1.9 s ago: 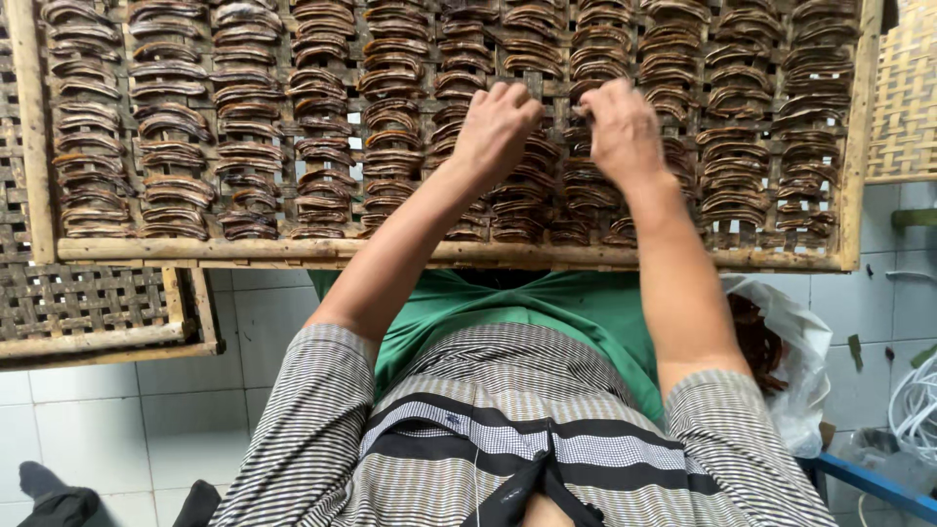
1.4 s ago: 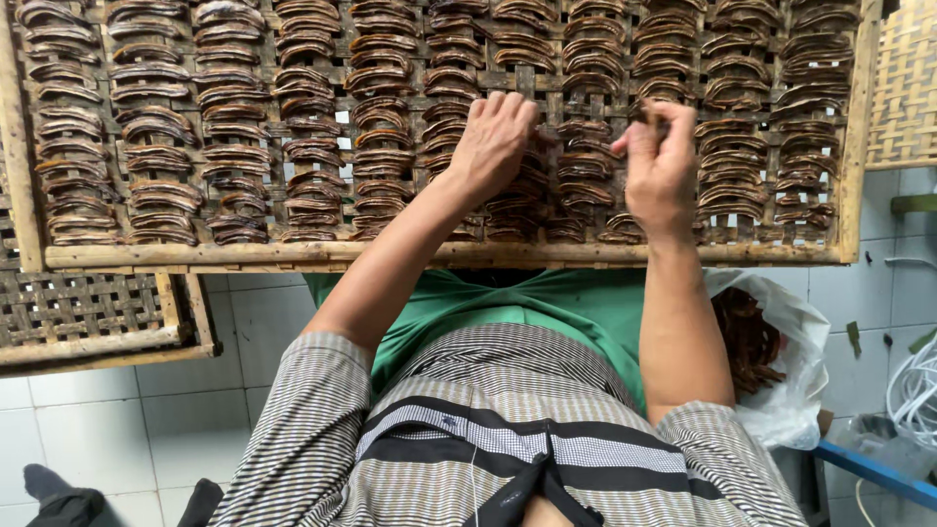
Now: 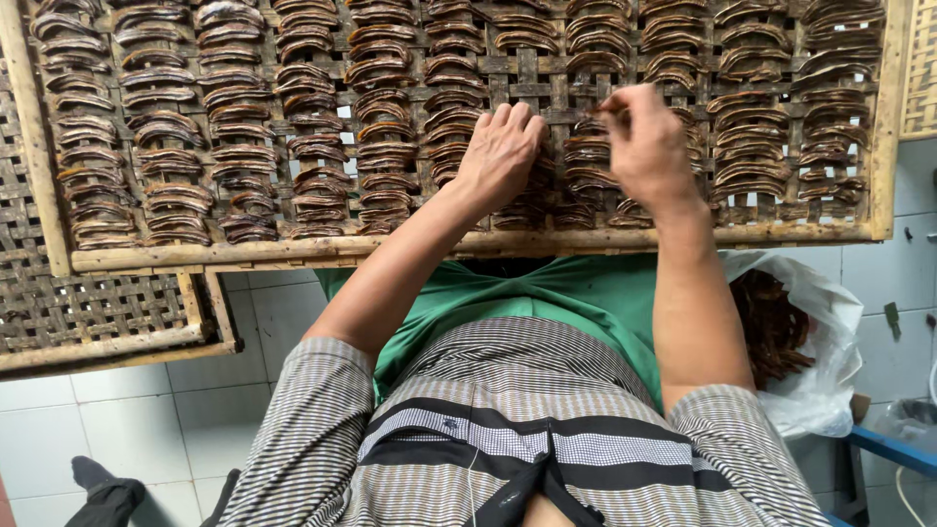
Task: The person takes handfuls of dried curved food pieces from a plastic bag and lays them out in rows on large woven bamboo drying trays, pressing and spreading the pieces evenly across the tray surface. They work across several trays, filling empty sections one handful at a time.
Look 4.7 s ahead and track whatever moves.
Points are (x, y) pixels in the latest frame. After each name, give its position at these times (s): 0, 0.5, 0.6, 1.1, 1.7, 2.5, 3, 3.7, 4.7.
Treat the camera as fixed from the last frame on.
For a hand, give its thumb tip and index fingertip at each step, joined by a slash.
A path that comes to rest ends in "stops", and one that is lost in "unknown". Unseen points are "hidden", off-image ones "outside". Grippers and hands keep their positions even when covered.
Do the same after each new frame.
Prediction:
handful of dried curved brown slices: (618, 117) (608, 129) (666, 125) (604, 154) (627, 165) (593, 177) (656, 174) (688, 140) (519, 160)
small bunch of dried curved brown slices: (520, 132) (493, 117) (484, 109) (518, 151) (514, 122) (509, 169) (506, 180) (510, 175) (465, 154)
left hand: (522, 149)/(533, 131) (505, 121)/(505, 105) (500, 116)/(498, 95) (523, 165)/(534, 151) (527, 136)/(527, 118) (510, 174)/(526, 159) (506, 190)/(519, 173) (508, 145)/(521, 134) (438, 114)/(455, 120)
right hand: (614, 119)/(613, 109) (611, 121)/(607, 109) (645, 105)/(652, 101) (610, 151)/(599, 130) (623, 153)/(622, 139) (592, 175)/(574, 163) (632, 163)/(637, 161) (670, 124)/(671, 121) (493, 191)/(501, 160)

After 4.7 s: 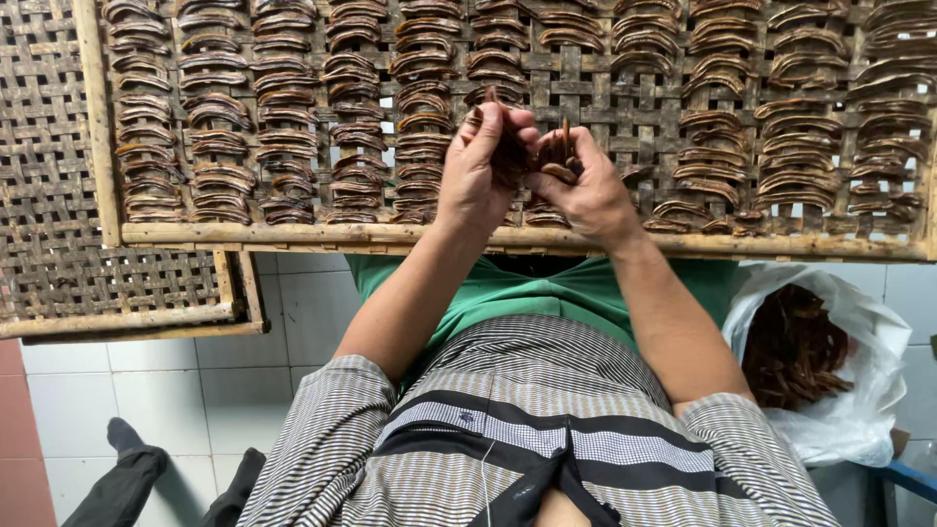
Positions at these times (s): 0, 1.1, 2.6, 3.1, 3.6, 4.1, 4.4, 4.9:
white plastic bag of dried pieces: (813, 359) (813, 359) (813, 359) (822, 375) (839, 384) (821, 377) (818, 372) (834, 381)
handful of dried curved brown slices: (559, 155) (643, 171) (807, 314) hidden hidden hidden hidden hidden
small bunch of dried curved brown slices: (505, 146) (568, 173) hidden hidden hidden hidden hidden hidden
left hand: (482, 105)/(498, 112) (587, 185)/(577, 170) (765, 321)/(776, 281) (735, 384)/(760, 359) (751, 303)/(763, 280) (740, 296)/(777, 267) (731, 297)/(773, 275) (695, 267)/(727, 257)
right hand: (530, 184)/(541, 154) (630, 171)/(636, 147) (787, 321)/(794, 293) (832, 313)/(862, 305) (758, 326)/(799, 288) (745, 399)/(810, 372) (727, 415)/(716, 391) (774, 341)/(776, 331)

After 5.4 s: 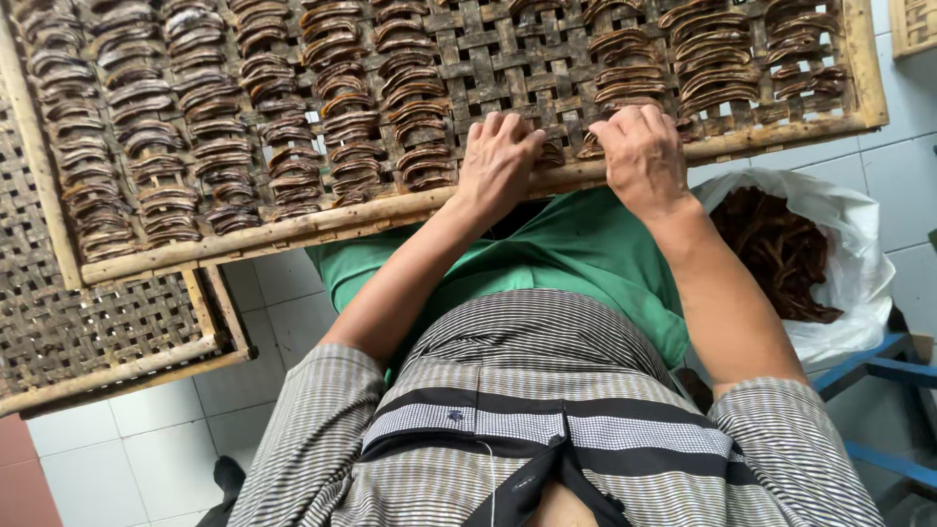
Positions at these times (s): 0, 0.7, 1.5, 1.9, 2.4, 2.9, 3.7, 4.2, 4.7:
handful of dried curved brown slices: (603, 142) (651, 117) (675, 114) (549, 155) (658, 96) (646, 118) (585, 145) (584, 165) (585, 212)
left hand: (531, 164)/(535, 144) (537, 131)/(538, 115) (487, 153)/(487, 148) (477, 154)/(472, 143) (458, 134)/(461, 123) (505, 149)/(502, 147) (538, 135)/(544, 110) (543, 158)/(555, 139) (501, 108)/(502, 97)
right hand: (602, 136)/(594, 128) (635, 117)/(643, 105) (653, 104)/(655, 95) (536, 163)/(532, 149) (634, 96)/(650, 81) (638, 126)/(651, 117) (562, 154)/(573, 141) (568, 171)/(561, 153) (578, 223)/(587, 216)

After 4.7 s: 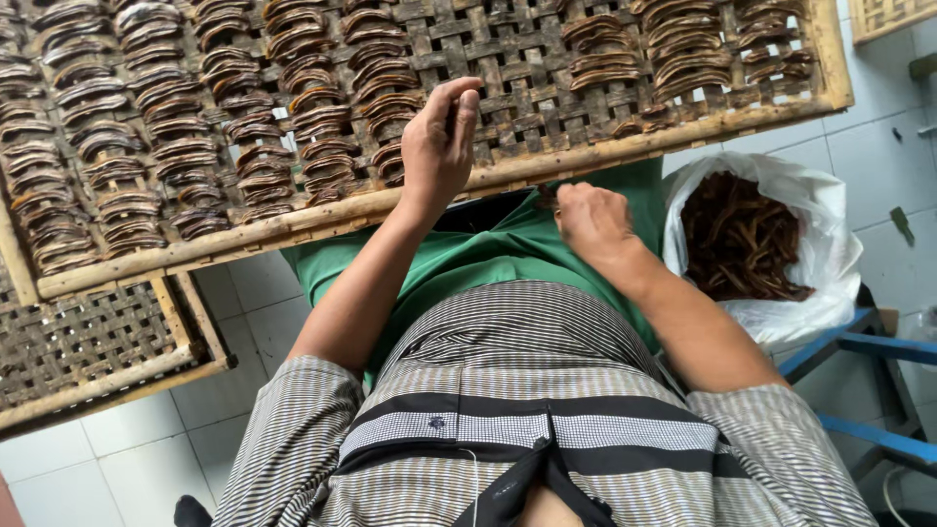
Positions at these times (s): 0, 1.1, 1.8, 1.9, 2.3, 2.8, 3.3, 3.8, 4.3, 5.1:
handful of dried curved brown slices: (564, 202) (663, 107) (662, 143) (672, 133) (758, 234) hidden hidden hidden hidden hidden
handful of dried curved brown slices: hidden hidden hidden hidden hidden hidden hidden (597, 34) (608, 53) (634, 60)
left hand: (474, 98)/(475, 86) (601, 105)/(594, 93) (565, 72)/(576, 79) (575, 72)/(582, 88) (793, 199)/(752, 197) (628, 136)/(630, 125) (502, 83)/(501, 69) (490, 114)/(488, 79) (512, 107)/(510, 77) (508, 15)/outside
right hand: (557, 213)/(566, 205) (673, 110)/(658, 94) (674, 143)/(658, 121) (677, 141)/(663, 116) (737, 229)/(748, 198) (674, 268)/(668, 226) (696, 164)/(695, 159) (599, 31)/(593, 31) (602, 58)/(594, 37) (618, 58)/(614, 43)

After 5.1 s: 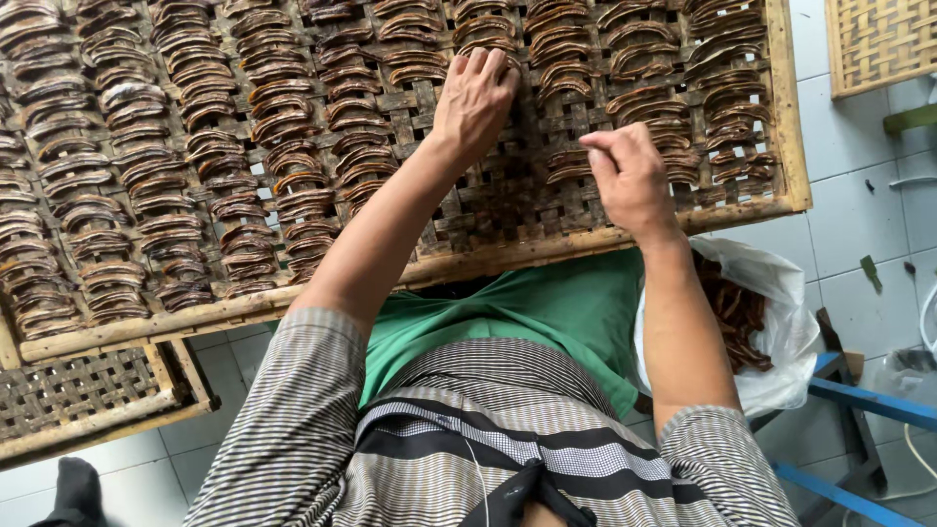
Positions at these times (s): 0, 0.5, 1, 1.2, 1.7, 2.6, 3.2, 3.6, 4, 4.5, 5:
handful of dried curved brown slices: (608, 155) (578, 162) (565, 186) (589, 168) (618, 131) (581, 68) (574, 43) (578, 44) (568, 24) (505, 55) (499, 45)
small bunch of dried curved brown slices: (495, 70) (475, 111) (514, 183) (484, 189) (503, 219) (496, 227) (447, 197) (432, 220) (409, 217) (409, 212) (402, 225)
left hand: (493, 91)/(507, 73) (480, 118)/(483, 104) (534, 176)/(539, 177) (477, 164)/(490, 173) (509, 233)/(517, 221) (507, 252)/(510, 231) (448, 184)/(454, 170) (427, 206)/(432, 189) (410, 196)/(417, 178) (409, 180)/(422, 167) (395, 193)/(406, 180)
right hand: (593, 152)/(589, 138) (584, 162)/(571, 154) (565, 179)/(565, 167) (581, 161)/(573, 150) (606, 138)/(609, 123) (584, 66)/(576, 57) (571, 40)/(566, 28) (575, 48)/(571, 30) (563, 29)/(572, 9) (512, 60)/(495, 49) (509, 41)/(487, 32)

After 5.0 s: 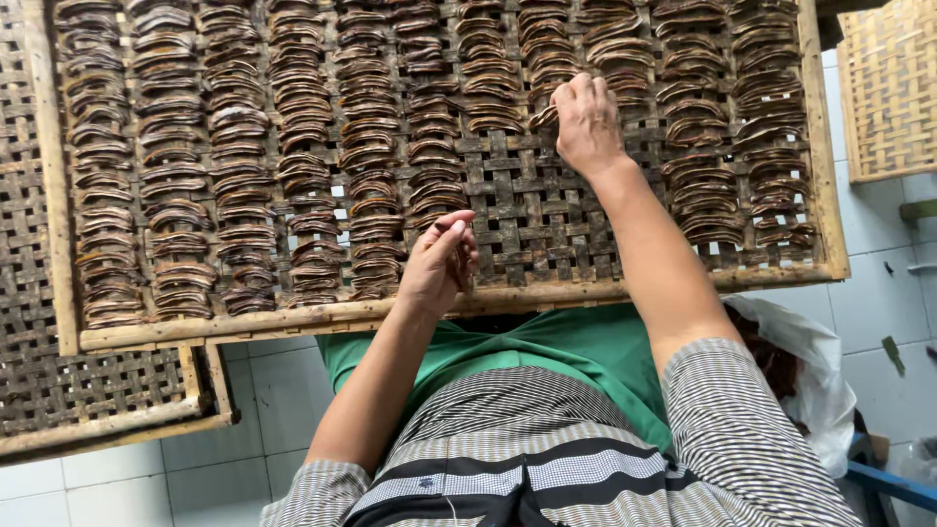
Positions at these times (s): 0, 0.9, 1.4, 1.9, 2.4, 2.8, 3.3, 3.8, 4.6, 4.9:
handful of dried curved brown slices: (564, 108) (623, 87) (617, 97) (630, 83) (616, 62) (620, 64) (612, 84) (603, 80) (555, 175) (489, 201)
small bunch of dried curved brown slices: (460, 256) (473, 232) (554, 84) (546, 51) (545, 54) (545, 57) (548, 65) (537, 60) (452, 193) (480, 202)
left hand: (458, 226)/(468, 216) (490, 215)/(495, 208) (564, 98)/(569, 83) (549, 65)/(558, 53) (555, 63)/(558, 51) (551, 64)/(554, 54) (557, 81)/(565, 62) (536, 78)/(540, 59) (462, 182)/(471, 175) (470, 176)/(492, 169)
right hand: (573, 105)/(555, 97) (629, 92)/(622, 74) (629, 102)/(618, 88) (639, 82)/(624, 67) (635, 62)/(624, 41) (641, 66)/(622, 41) (629, 73)/(613, 67) (625, 87)/(613, 73) (529, 190)/(532, 170) (476, 218)/(484, 174)

